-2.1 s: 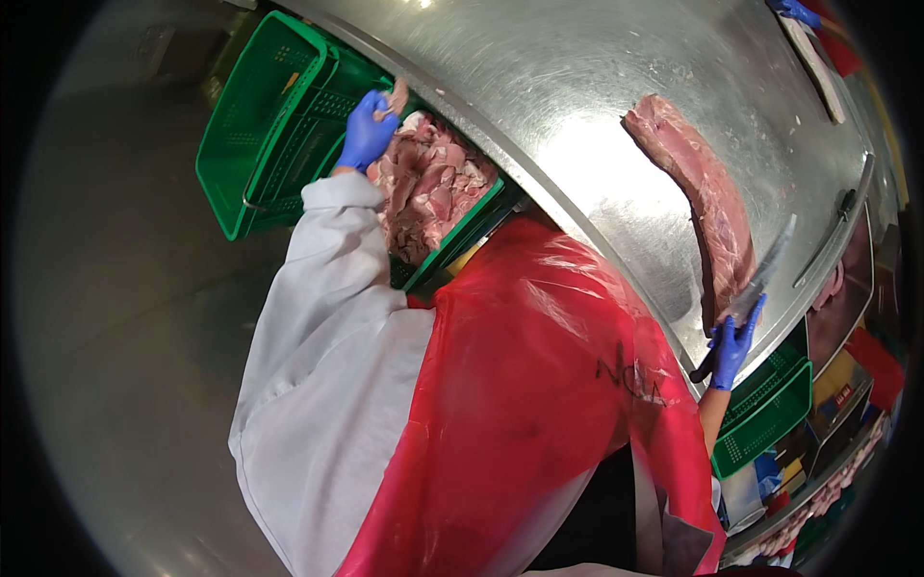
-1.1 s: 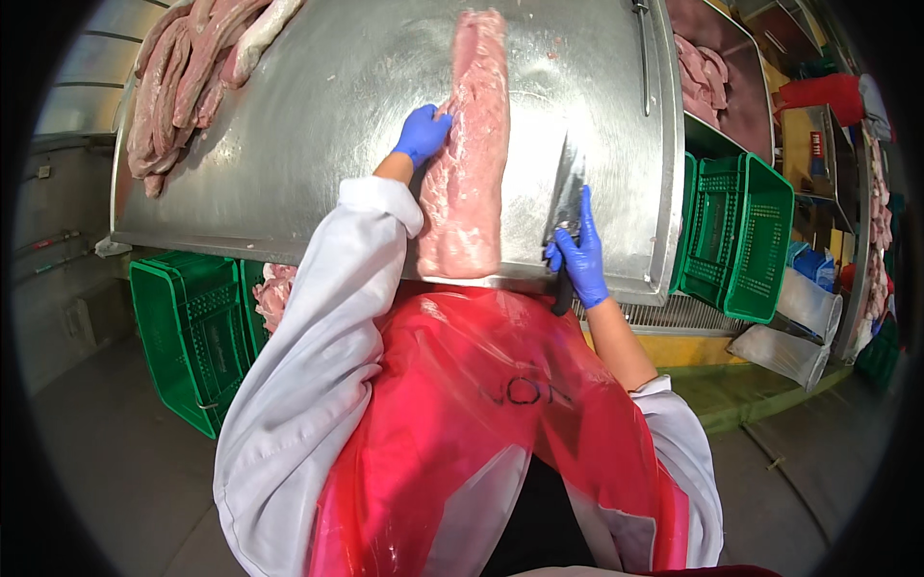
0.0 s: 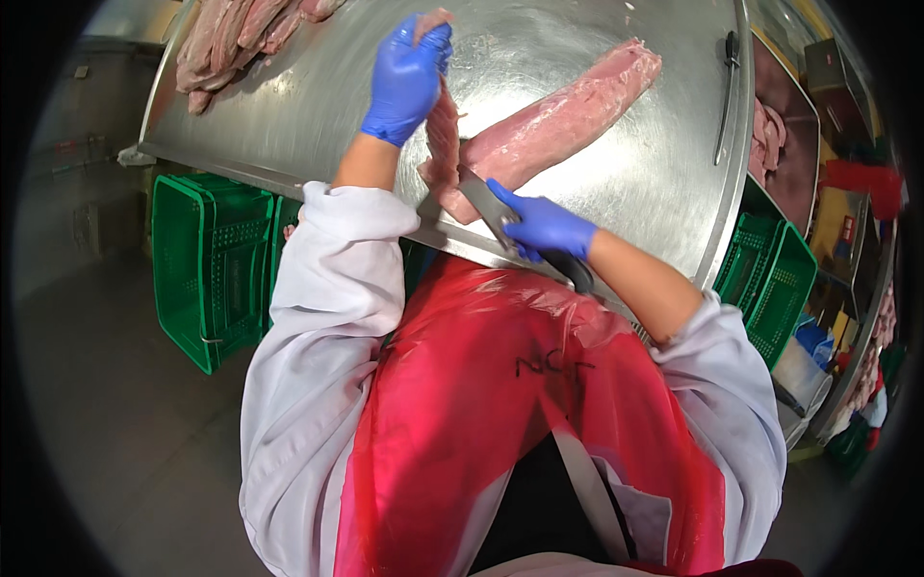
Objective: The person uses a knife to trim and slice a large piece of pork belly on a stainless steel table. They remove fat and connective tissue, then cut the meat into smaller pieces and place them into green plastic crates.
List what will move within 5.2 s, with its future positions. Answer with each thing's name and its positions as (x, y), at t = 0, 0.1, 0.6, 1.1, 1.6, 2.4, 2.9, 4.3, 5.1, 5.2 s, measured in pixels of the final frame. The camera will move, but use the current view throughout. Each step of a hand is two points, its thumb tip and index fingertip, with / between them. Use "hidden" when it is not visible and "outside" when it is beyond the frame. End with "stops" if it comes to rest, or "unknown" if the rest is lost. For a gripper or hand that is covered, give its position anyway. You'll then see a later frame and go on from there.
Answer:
black-handled butcher knife: (498, 216) (491, 215) (430, 175) (595, 96) (591, 143) (585, 104) (554, 142) (673, 283) (677, 283) (677, 292)
large long cut of pork: (546, 130) (546, 130) (550, 131) (527, 130) (536, 129) (550, 127) (558, 115) (544, 115) (492, 110) (483, 109)
narrow strip of red meat: (442, 115) (434, 120) (295, 150) (254, 297) hidden hidden hidden hidden hidden hidden
left hand: (451, 31)/(459, 27) (430, 27)/(439, 24) (161, 134)/(169, 123) (203, 288)/(206, 295) (326, 124)/(311, 113) (565, 86)/(550, 93) (555, 71)/(542, 79) (523, 164)/(489, 117) (476, 102)/(479, 92) (457, 88)/(451, 70)
right hand: (504, 218)/(491, 172) (494, 213)/(482, 168) (427, 203)/(416, 159) (591, 106)/(594, 77) (600, 160)/(604, 124) (586, 119)/(602, 88) (562, 153)/(566, 116) (657, 301)/(690, 278) (662, 296)/(698, 272) (663, 305)/(698, 283)

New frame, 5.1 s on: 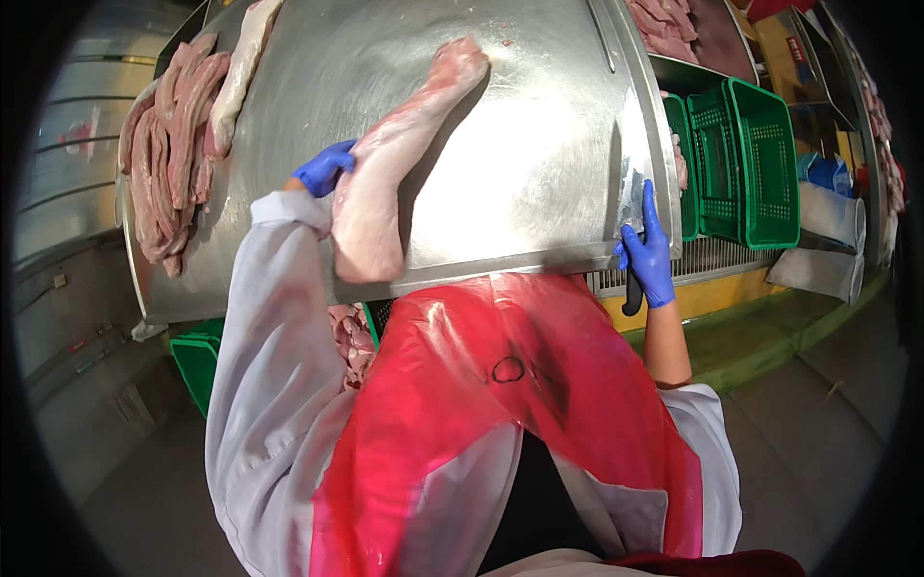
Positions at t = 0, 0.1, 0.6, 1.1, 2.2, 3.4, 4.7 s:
black-handled butcher knife: (632, 209) (639, 216) (633, 213) (630, 207) (596, 145) (681, 216) (598, 163)
large long cut of pork: (390, 156) (382, 159) (398, 155) (415, 129) (445, 169) (340, 179) (340, 179)
black-handled honing steel: (599, 32) (599, 32) (599, 32) (599, 32) (599, 32) outside (490, 105)
left hand: (363, 163)/(369, 148) (348, 158)/(340, 143) (412, 135)/(401, 103) (482, 100)/(482, 76) (448, 190)/(419, 154) (602, 72)/(601, 72) (448, 156)/(439, 152)
right hand: (624, 230)/(648, 185) (631, 238)/(656, 196) (624, 240)/(648, 199) (623, 240)/(646, 199) (591, 167)/(608, 126) (658, 242)/(689, 221) (596, 203)/(614, 155)

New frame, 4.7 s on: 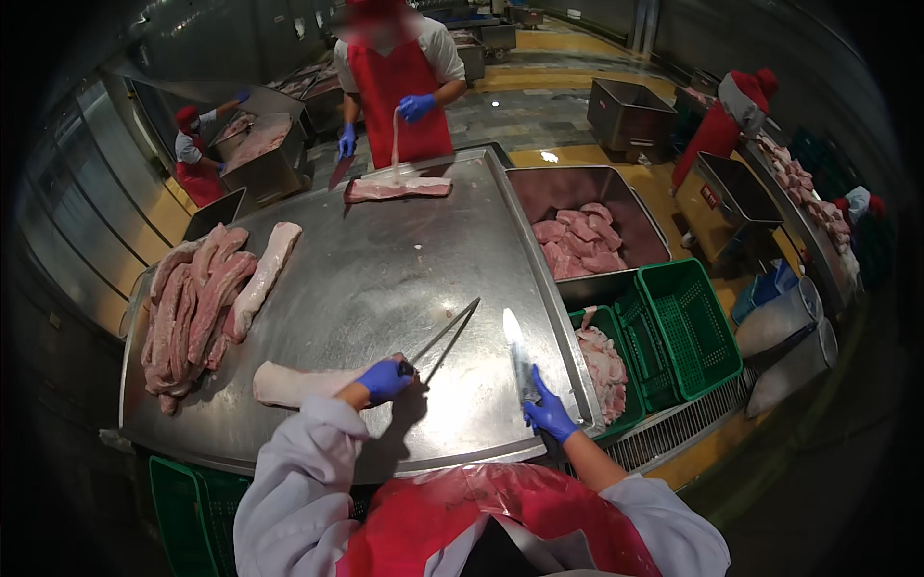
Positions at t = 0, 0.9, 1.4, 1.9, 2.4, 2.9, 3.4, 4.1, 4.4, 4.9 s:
black-handled butcher knife: (524, 378) (511, 442) (444, 350) (490, 362) (461, 436) (485, 426) (626, 428) (566, 364) (487, 361) (419, 350)
large long cut of pork: (318, 385) (318, 385) (318, 385) (318, 385) (318, 385) (318, 385) (318, 385) (337, 390) (331, 389) (328, 387)
black-handled honing steel: (433, 342) (469, 395) (417, 394) (320, 381) (308, 410) (395, 370) (499, 312) (529, 290) stops
left hand: (411, 381)/(405, 379) (446, 436)/(446, 433) (415, 439)/(421, 448) (323, 453)/(318, 447) (311, 469)/(306, 459) (386, 418)/(383, 412) (517, 339)/(511, 335) (403, 373)/(390, 366) (384, 366)/(372, 364) (378, 365)/(371, 365)
right hand: (526, 409)/(537, 369) (527, 455)/(509, 421) (450, 389)/(450, 354) (509, 387)/(504, 376) (470, 443)/(478, 447) (498, 444)/(506, 455) (625, 442)/(619, 448) (569, 377)/(563, 382) (496, 374)/(490, 380) (418, 361)/(419, 350)

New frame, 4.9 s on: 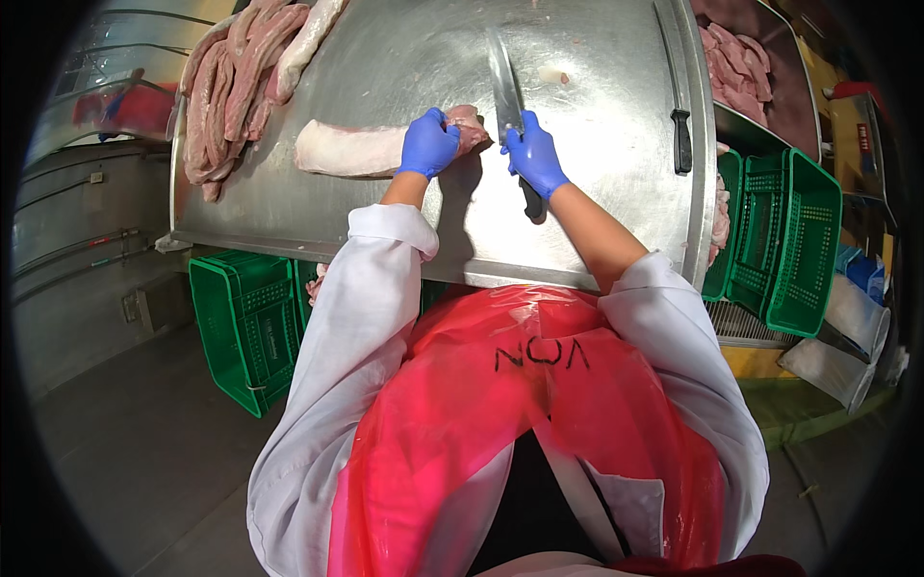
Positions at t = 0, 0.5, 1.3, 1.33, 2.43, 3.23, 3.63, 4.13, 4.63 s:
black-handled butcher knife: (511, 118) (476, 161) (454, 137) (451, 147) (389, 193) (360, 157) (355, 155) (334, 196) (325, 155)
long strip of fat and membrane: hidden hidden hidden hidden (387, 136) (343, 150) (314, 148) (264, 154) (258, 133)
left hand: (451, 127)/(442, 127) (455, 118)/(443, 120) (476, 111)/(471, 107) (474, 112)/(469, 108) (431, 130)/(419, 127) (385, 152)/(369, 148) (339, 137)/(320, 136) (249, 113)/(234, 118) (235, 110)/(215, 110)
right hand: (507, 132)/(512, 117) (487, 176)/(480, 132) (443, 166)/(443, 159) (441, 165)/(442, 160) (387, 215)/(403, 174) (358, 169)/(362, 151) (351, 159)/(353, 140) (337, 214)/(340, 174) (319, 165)/(324, 170)

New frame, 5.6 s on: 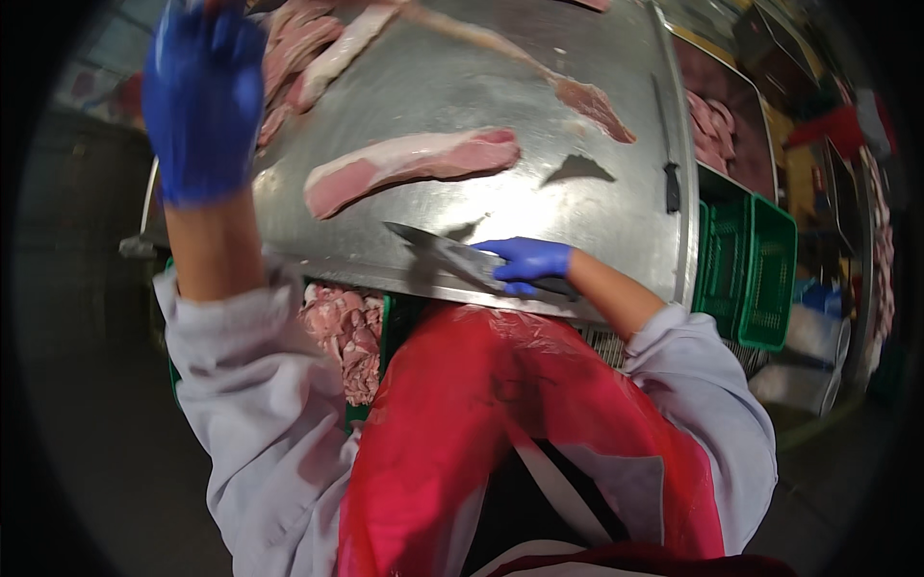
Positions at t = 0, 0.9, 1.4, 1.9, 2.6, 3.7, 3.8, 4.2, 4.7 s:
black-handled butcher knife: (469, 261) (645, 282) (591, 261) (571, 227) (572, 202) (571, 191) (590, 222) (616, 249) (641, 246)
long strip of fat and membrane: (498, 43) (485, 222) (491, 232) (490, 239) (487, 255) (520, 240) (505, 234) (513, 231) (474, 212)
lean pink pork slice: hidden hidden hidden hidden (572, 187) (577, 202) (572, 205) (588, 220) (528, 194)
left hand: (191, 25)/(208, 12) (540, 213)/(538, 202) (539, 227)/(532, 224) (543, 236)/(534, 234) (548, 257)/(538, 257) (510, 249)/(501, 250) (493, 239)/(487, 239) (496, 238)/(489, 238) (454, 234)/(448, 231)
right hand: (493, 274)/(469, 244) (649, 311)/(654, 281) (607, 283)/(601, 260) (590, 261)/(586, 235) (579, 228)/(573, 202) (598, 234)/(595, 213) (605, 248)/(599, 224) (633, 281)/(630, 256) (649, 277)/(650, 253)

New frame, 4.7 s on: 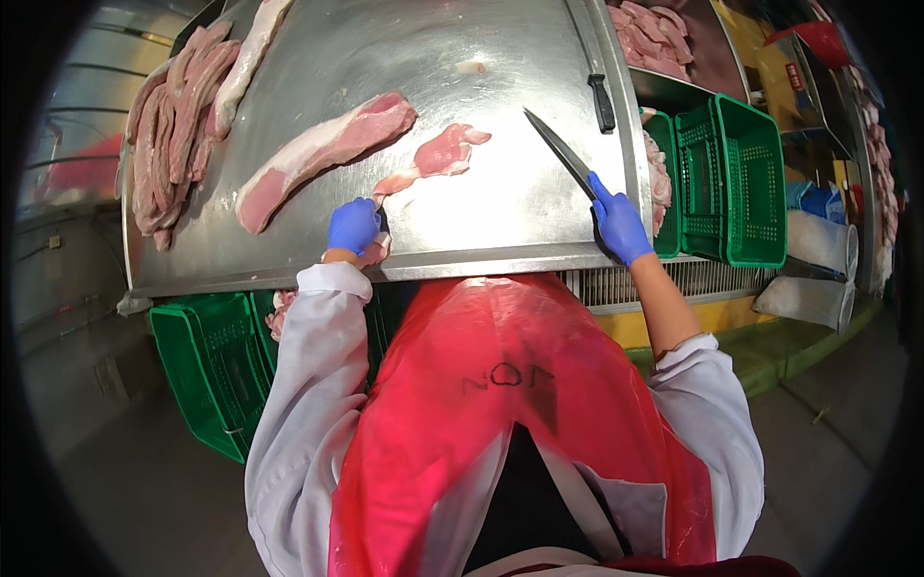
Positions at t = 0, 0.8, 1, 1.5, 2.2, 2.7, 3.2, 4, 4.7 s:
black-handled butcher knife: (577, 172) (582, 154) (540, 181) (513, 171) (559, 159) (585, 161) (563, 179) (440, 180) (520, 209)
long strip of fat and membrane: (390, 186) (409, 199) (400, 204) (411, 195) (370, 217) (372, 217) (374, 218) (370, 226) (375, 217)
lean pink pork slice: (440, 150) (529, 106) stops
tiny pink pork piece: hidden hidden (482, 139) (482, 139) (555, 144) stops
left hand: (375, 214)/(370, 212) (399, 206)/(394, 194) (475, 191)/(475, 178) (474, 219)/(482, 209) (418, 144)/(413, 148) unknown
right hand: (595, 205)/(590, 177) (600, 190)/(597, 161) (565, 201)/(554, 173) (535, 187)/(523, 165) (580, 178)/(574, 153) (596, 188)/(595, 163) (568, 206)/(561, 186) (461, 192)/(438, 160) (549, 225)/(521, 188)

